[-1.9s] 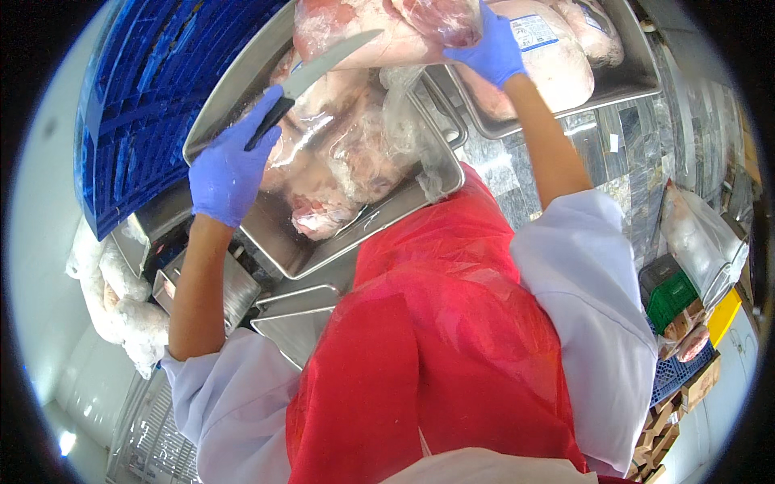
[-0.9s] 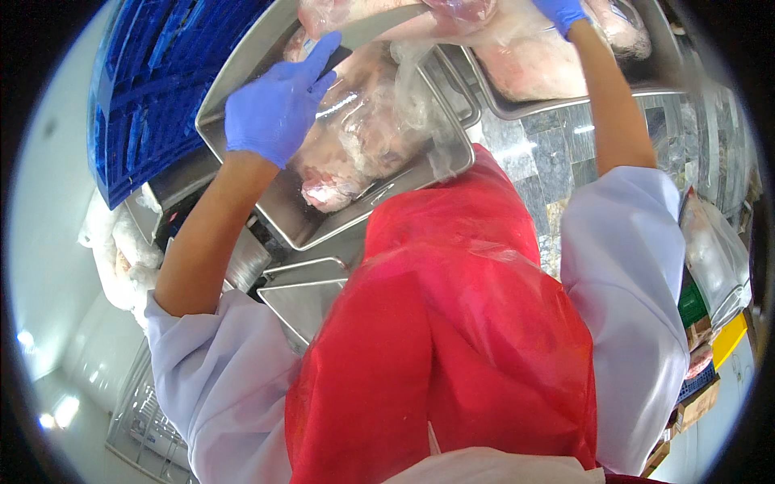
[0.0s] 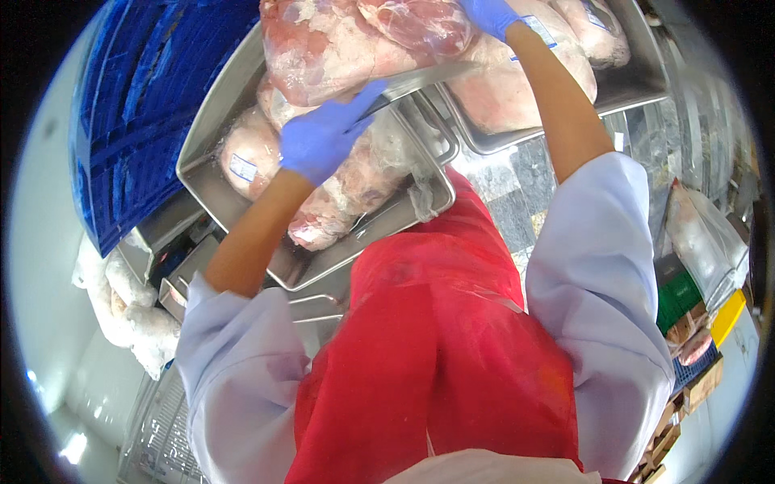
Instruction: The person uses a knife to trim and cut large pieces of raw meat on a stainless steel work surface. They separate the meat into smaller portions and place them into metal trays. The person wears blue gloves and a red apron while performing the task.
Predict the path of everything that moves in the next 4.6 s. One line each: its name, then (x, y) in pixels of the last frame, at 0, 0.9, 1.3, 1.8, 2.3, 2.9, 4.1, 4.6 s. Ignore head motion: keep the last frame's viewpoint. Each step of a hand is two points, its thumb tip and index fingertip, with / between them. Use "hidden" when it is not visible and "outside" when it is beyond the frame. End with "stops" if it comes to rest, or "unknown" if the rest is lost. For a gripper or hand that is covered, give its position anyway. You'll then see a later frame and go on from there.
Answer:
black-handled knife: (400, 85) (346, 60) (344, 73) (348, 72) (346, 65) (344, 76) (308, 105) (308, 105)
clear plastic wrap: (430, 67) (424, 62) (430, 63) (427, 61) (435, 56) (411, 66) (540, 97) (610, 104)
left hand: (372, 121)/(382, 85) (309, 109)/(318, 67) (320, 117)/(324, 78) (322, 113)/(325, 78) (320, 102)/(324, 70) (323, 119)/(323, 81) (295, 145)/(289, 109) (289, 152)/(281, 116)
right hand: (461, 2)/outside outside outside outside outside (445, 22)/(451, 13) (610, 99)/(597, 92) (700, 204)/(695, 191)

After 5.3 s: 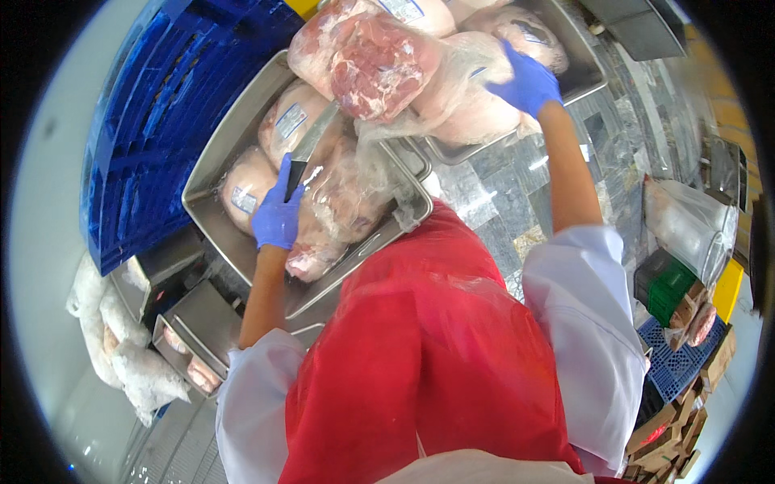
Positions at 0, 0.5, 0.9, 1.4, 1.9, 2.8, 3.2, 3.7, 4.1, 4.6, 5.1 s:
black-handled knife: (308, 145) (314, 167) (305, 154) (299, 141) (333, 180) (381, 171) (364, 243) (401, 303) (381, 345) (340, 363) (317, 401)
large raw pork leg: (366, 58) (366, 58) (377, 82) (361, 92) (363, 66) stops
clear plastic wrap: (454, 94) (439, 97) (427, 138) (419, 136) (426, 116) (470, 84) (468, 82) (390, 144) (378, 156) (207, 272) (123, 288)
left hand: (300, 188)/(285, 156) (316, 213)/(294, 188) (314, 191)/(296, 173) (309, 180)/(291, 166) (357, 223)/(329, 214) (419, 212)/(384, 210) (412, 267)/(384, 275) (439, 313)/(422, 321) (411, 348)/(400, 352) (367, 372)/(361, 373) (343, 408)/(343, 410)
right hand: (488, 79)/(508, 46) (427, 50)/(431, 56) (417, 122)/(424, 138) (401, 100)/(406, 95) (414, 85)/(414, 80) outside (454, 2)/outside (413, 130)/(390, 121) (366, 110)/(343, 110) (118, 270)/(116, 271) (78, 317)/(70, 313)

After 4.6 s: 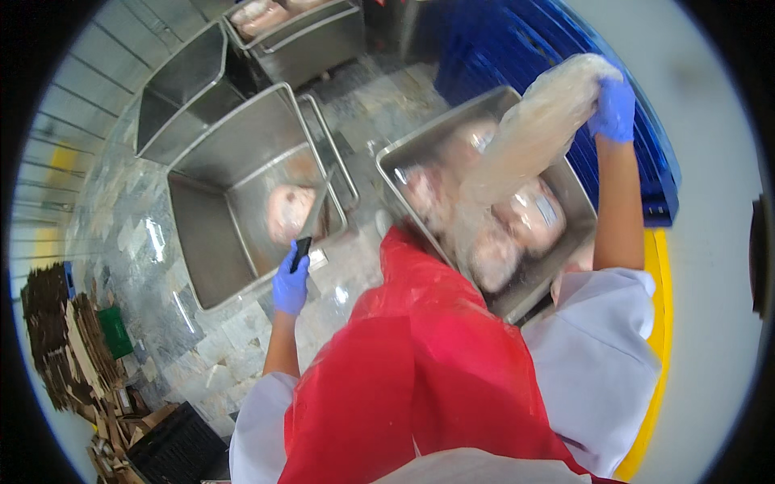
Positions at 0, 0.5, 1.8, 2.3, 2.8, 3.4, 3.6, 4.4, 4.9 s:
black-handled knife: (311, 220) (244, 176) (472, 281) (543, 317) (589, 282) (592, 273) (594, 277) (606, 245) (600, 254)
large raw pork leg: (576, 266) (576, 266) (576, 266) (576, 266) (576, 266) (573, 278) (571, 277) (591, 280) (589, 296)
clear plastic wrap: (527, 133) outside (423, 11) (423, 11) (423, 11) hidden hidden hidden hidden
left hand: (303, 260)/(292, 246) (243, 221)/(231, 215) (425, 287)/(440, 263) (514, 324)/(522, 297) (571, 282)/(578, 264) (580, 283)/(583, 263) (583, 291)/(586, 270) (596, 252)/(594, 231) (591, 256)/(592, 240)
right hand: (592, 62)/(584, 50) outside (452, 416)/(450, 412) (501, 442)/(499, 439) (561, 374)/(565, 371) (575, 317)/(570, 314) (581, 312)/(576, 309) (605, 283)/(611, 281) (603, 299)/(605, 302)

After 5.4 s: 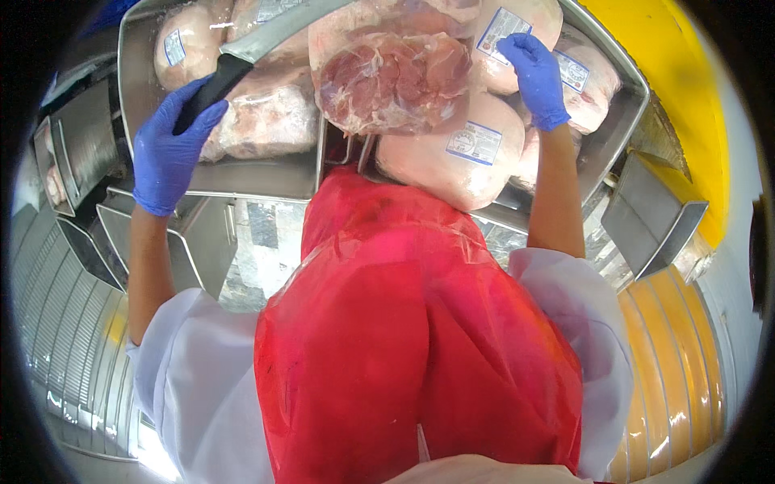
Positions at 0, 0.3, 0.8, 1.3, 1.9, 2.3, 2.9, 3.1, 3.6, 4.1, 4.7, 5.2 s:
black-handled knife: (257, 44) (275, 28) (284, 28) (271, 29) (302, 84) (286, 142) (271, 174) (276, 158) (288, 34) (296, 12) (348, 53) (323, 122)
large raw pork leg: (392, 63) (392, 63) (382, 62) (379, 64) (416, 73) (387, 46) (385, 46) (385, 71) (386, 60) (385, 58) (434, 68) (419, 81)
left hand: (217, 106)/(204, 80) (223, 94)/(211, 64) (227, 91)/(216, 59) (217, 104)/(201, 69) (265, 158)/(245, 139) (269, 210)/(252, 193) (265, 236)/(251, 220) (266, 224)/(254, 208) (304, 75)/(293, 84) (312, 42)/(310, 59) (363, 62)/(382, 59) (359, 119)/(385, 112)
right hand: (495, 49)/(495, 42) (463, 66)/(470, 43) (454, 62)/(449, 52) (438, 94)/(428, 88) (481, 133)/(461, 126) (409, 117)/(417, 109) (440, 94)/(436, 92) (430, 108)/(431, 109) (446, 114)/(441, 115) (473, 70)/(459, 60) (511, 69)/(500, 34) (349, 128)/(356, 59)

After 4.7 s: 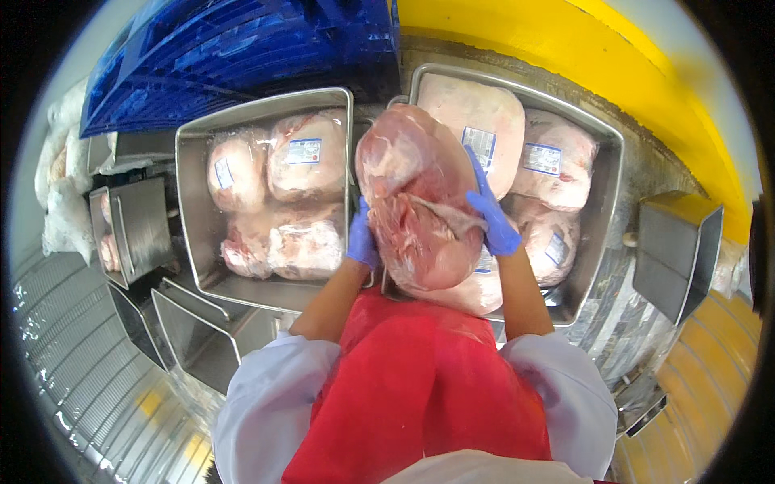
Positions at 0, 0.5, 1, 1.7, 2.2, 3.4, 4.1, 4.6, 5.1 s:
black-handled knife: (357, 191) (346, 252) (338, 257) (366, 276) (354, 287) (383, 248) (369, 240) (348, 244) (326, 248)
large raw pork leg: (420, 197) (411, 212) (399, 192) hidden hidden (412, 194) (381, 202) (370, 199) (401, 224)
left hand: (370, 199)/(386, 193) (374, 247)/(396, 239) (347, 289)/(347, 296) (364, 300)/(361, 283) (358, 300)/(357, 282) (367, 268)/(374, 238) (351, 257)/(368, 234) (373, 215)/(390, 202) (297, 264)/(307, 240)
right hand: (468, 185)/(461, 153) (358, 259)/(355, 204) (377, 176)/(389, 116) unknown

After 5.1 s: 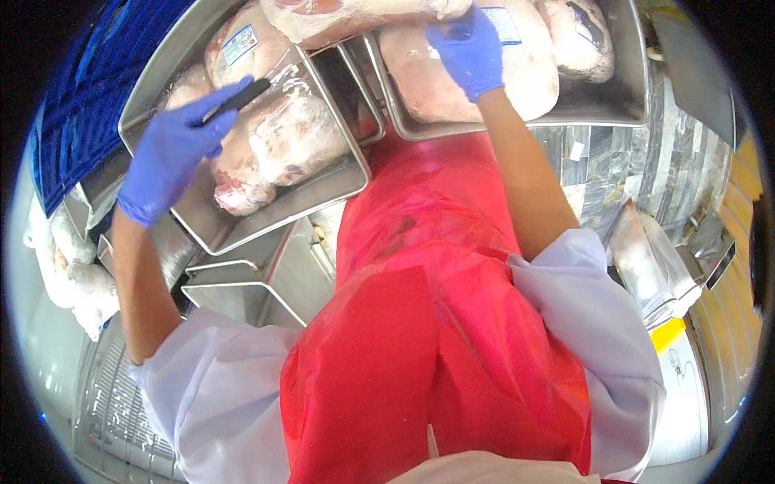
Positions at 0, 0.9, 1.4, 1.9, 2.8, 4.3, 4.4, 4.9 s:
black-handled knife: (269, 81) (277, 136) (284, 141) (246, 138) (263, 27) outside outside outside
large raw pork leg: (363, 15) (365, 5) outside outside outside outside outside outside
left hand: (234, 118)/(243, 89) (251, 187)/(251, 162) (263, 194)/(263, 169) (240, 194)/(235, 167) (266, 99)/(282, 86) outside unknown
right hand: (428, 18)/(450, 12) (406, 35)/(407, 34) (415, 41)/(420, 39) outside outside outside outside/(490, 2) (517, 11)/(499, 18)

